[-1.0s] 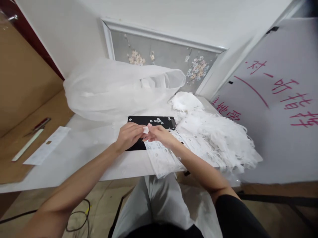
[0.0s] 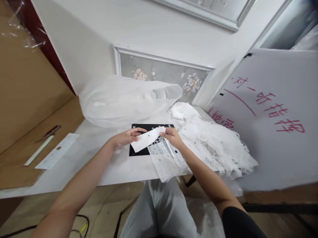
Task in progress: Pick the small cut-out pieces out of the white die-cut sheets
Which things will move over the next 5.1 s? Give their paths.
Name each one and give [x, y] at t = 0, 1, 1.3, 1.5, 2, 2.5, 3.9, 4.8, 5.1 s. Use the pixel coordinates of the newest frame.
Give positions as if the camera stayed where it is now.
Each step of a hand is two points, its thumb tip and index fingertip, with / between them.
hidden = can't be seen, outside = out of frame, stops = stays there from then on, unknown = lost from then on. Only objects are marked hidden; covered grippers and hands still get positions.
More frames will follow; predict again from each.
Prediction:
stack of white cut-out strips: [148, 139] [143, 132] stops
left hand: [140, 140]/[146, 132] [138, 134]/[137, 134] [140, 137]/[136, 132] [140, 135]/[134, 132] [140, 133]/[132, 131] [138, 129]/[137, 130] [135, 132]/[134, 132] [135, 131]/[134, 130] [136, 131]/[138, 131]
right hand: [160, 133]/[157, 132] [153, 131]/[152, 129] [152, 134]/[152, 128] [151, 133]/[152, 128] [153, 130]/[153, 129] stops

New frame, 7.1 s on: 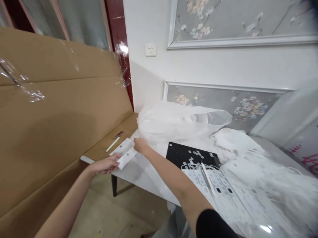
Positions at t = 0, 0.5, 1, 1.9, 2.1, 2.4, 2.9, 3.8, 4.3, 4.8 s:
white pen-shaped picking tool: [206, 175] [206, 175] [206, 175] [225, 161] [226, 150] [230, 163] [226, 156] [205, 153] [205, 155] [201, 166]
white patterned die-cut sheet: [214, 187] [214, 187] [214, 187] [203, 182] [191, 181] [193, 179] [190, 174] [185, 173] [184, 175] [183, 177]
left hand: [121, 163]/[120, 160] [225, 195]/[235, 180] [229, 155]/[231, 150] [171, 158]/[165, 158] [158, 154]/[157, 154] [200, 172]/[203, 160] [193, 154]/[193, 154] [186, 152]/[193, 149] [193, 161]/[189, 148] [194, 164]/[189, 146]
right hand: [135, 146]/[134, 142] [191, 132]/[187, 137] [244, 146]/[235, 147] [229, 153]/[219, 150] [221, 144]/[221, 143] [217, 149]/[218, 156] [216, 147]/[211, 144] [194, 155]/[193, 155] [194, 156]/[192, 157] [195, 159]/[191, 157]

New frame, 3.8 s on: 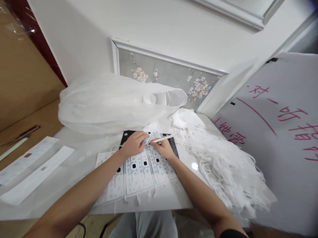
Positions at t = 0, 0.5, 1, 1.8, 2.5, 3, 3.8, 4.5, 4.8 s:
white pen-shaped picking tool: [162, 139] [162, 141] [158, 153] [224, 140] [168, 145] [175, 136] [173, 133] [173, 134] [167, 138]
stack of white cut-out strips: hidden hidden hidden hidden [147, 143] [154, 154] [157, 161] [157, 160] [150, 154]
left hand: [142, 141]/[150, 136] [150, 149]/[147, 134] [151, 152]/[147, 132] [150, 153]/[148, 134] [150, 141]/[154, 138] [158, 159]/[162, 156] [158, 167]/[164, 163] [161, 165]/[166, 160] [156, 161]/[159, 155]
right hand: [151, 142]/[150, 143] [151, 144]/[149, 145] [152, 146]/[148, 145] [219, 131]/[216, 129] [159, 146]/[157, 144] [167, 136]/[166, 136] [166, 132]/[162, 131] [167, 132]/[163, 131] [161, 140]/[159, 141]

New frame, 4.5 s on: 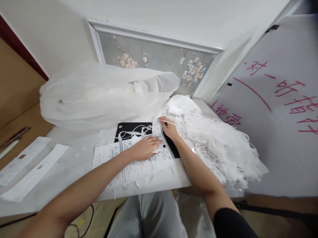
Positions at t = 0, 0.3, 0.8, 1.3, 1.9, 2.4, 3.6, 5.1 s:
white pen-shaped picking tool: [167, 122] [162, 127] [161, 128] [162, 137] [196, 121] hidden [172, 126] [174, 125]
stack of white cut-out strips: [153, 148] [146, 143] [145, 143] [144, 143] [144, 141] [145, 139] [148, 135] [148, 136]
left hand: [158, 152]/[162, 147] [153, 149]/[156, 144] [152, 149]/[156, 143] [154, 148]/[157, 144] [155, 143]/[157, 138] [156, 141]/[157, 140] [155, 142]/[139, 144] [155, 143]/[151, 140]
right hand: [161, 120]/[158, 120] [156, 129]/[154, 130] [155, 131]/[153, 133] [156, 134]/[153, 135] [190, 114]/[187, 113] unknown

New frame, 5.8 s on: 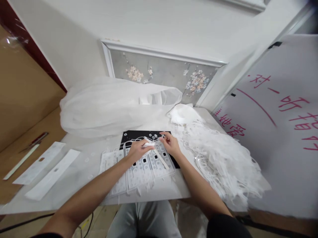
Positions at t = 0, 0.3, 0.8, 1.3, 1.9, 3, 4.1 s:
white pen-shaped picking tool: [161, 159] [161, 159] [161, 159] [161, 159] [161, 159] [170, 142] [189, 126]
white patterned die-cut sheet: [138, 168] [138, 168] [138, 168] [138, 168] [138, 168] [137, 167] [158, 144]
stack of white cut-out strips: [150, 143] [147, 146] [101, 150] [47, 174] [47, 178] [51, 174] [51, 174]
left hand: [154, 147]/[148, 147] [154, 148]/[149, 148] [97, 160]/[104, 157] [42, 185]/[30, 190] [44, 184]/[41, 180] [105, 158]/[106, 149] [135, 138]/[138, 131]
right hand: [161, 139]/[159, 134] [151, 148]/[150, 148] [117, 131]/[120, 135] [64, 153]/[72, 152] [67, 154]/[77, 147] [169, 142]/[168, 140] [184, 124]/[187, 125]

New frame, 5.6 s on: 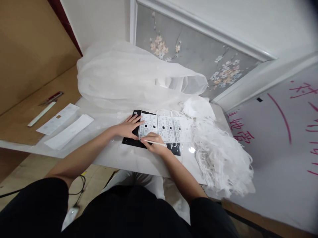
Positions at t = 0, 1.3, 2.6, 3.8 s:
white pen-shaped picking tool: [155, 143] [228, 105] [195, 130] [165, 140]
white patterned die-cut sheet: [165, 129] [175, 126] [175, 132] [170, 128]
left hand: [139, 139]/[144, 121] [138, 139]/[144, 121] [150, 125]/[156, 110] [137, 148]/[146, 146]
right hand: [142, 140]/[140, 140] [225, 96]/[220, 94] [180, 127]/[177, 126] [153, 139]/[152, 138]

